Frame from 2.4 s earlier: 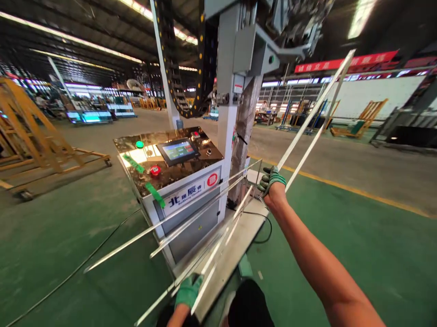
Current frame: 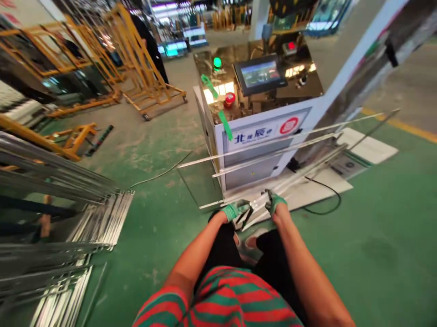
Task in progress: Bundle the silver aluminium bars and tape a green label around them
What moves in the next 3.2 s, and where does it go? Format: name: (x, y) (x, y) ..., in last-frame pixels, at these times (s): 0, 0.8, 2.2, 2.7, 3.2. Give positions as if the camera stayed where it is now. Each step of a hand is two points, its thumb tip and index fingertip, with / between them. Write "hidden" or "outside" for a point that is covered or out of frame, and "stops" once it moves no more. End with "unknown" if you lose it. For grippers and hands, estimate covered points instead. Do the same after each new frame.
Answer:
bundle of silver aluminium bars: (257, 207) (302, 203) (346, 228) (343, 212) (340, 191)
left hand: (253, 209)/(254, 209) (259, 214)/(257, 210) (326, 232)/(346, 231) unknown
right hand: (267, 189)/(268, 192) (429, 190)/(371, 177) outside/(426, 220) unknown

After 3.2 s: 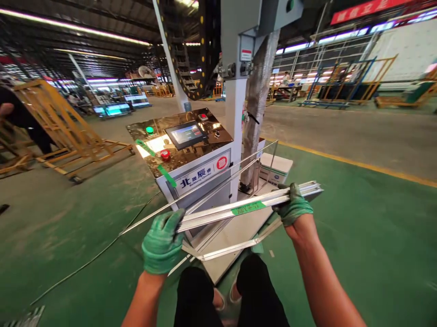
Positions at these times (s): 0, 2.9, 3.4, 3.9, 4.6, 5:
bundle of silver aluminium bars: (246, 207) (205, 189) (208, 195) (208, 195) (209, 198) (209, 200)
green tape strip: (167, 176) hidden (235, 189) (235, 196) (235, 197) (236, 202)
left hand: (176, 225)/(183, 211) (187, 202)/(187, 178) (188, 203)/(191, 179) (186, 205)/(188, 181) (188, 205)/(189, 185) (186, 206)/(190, 191)

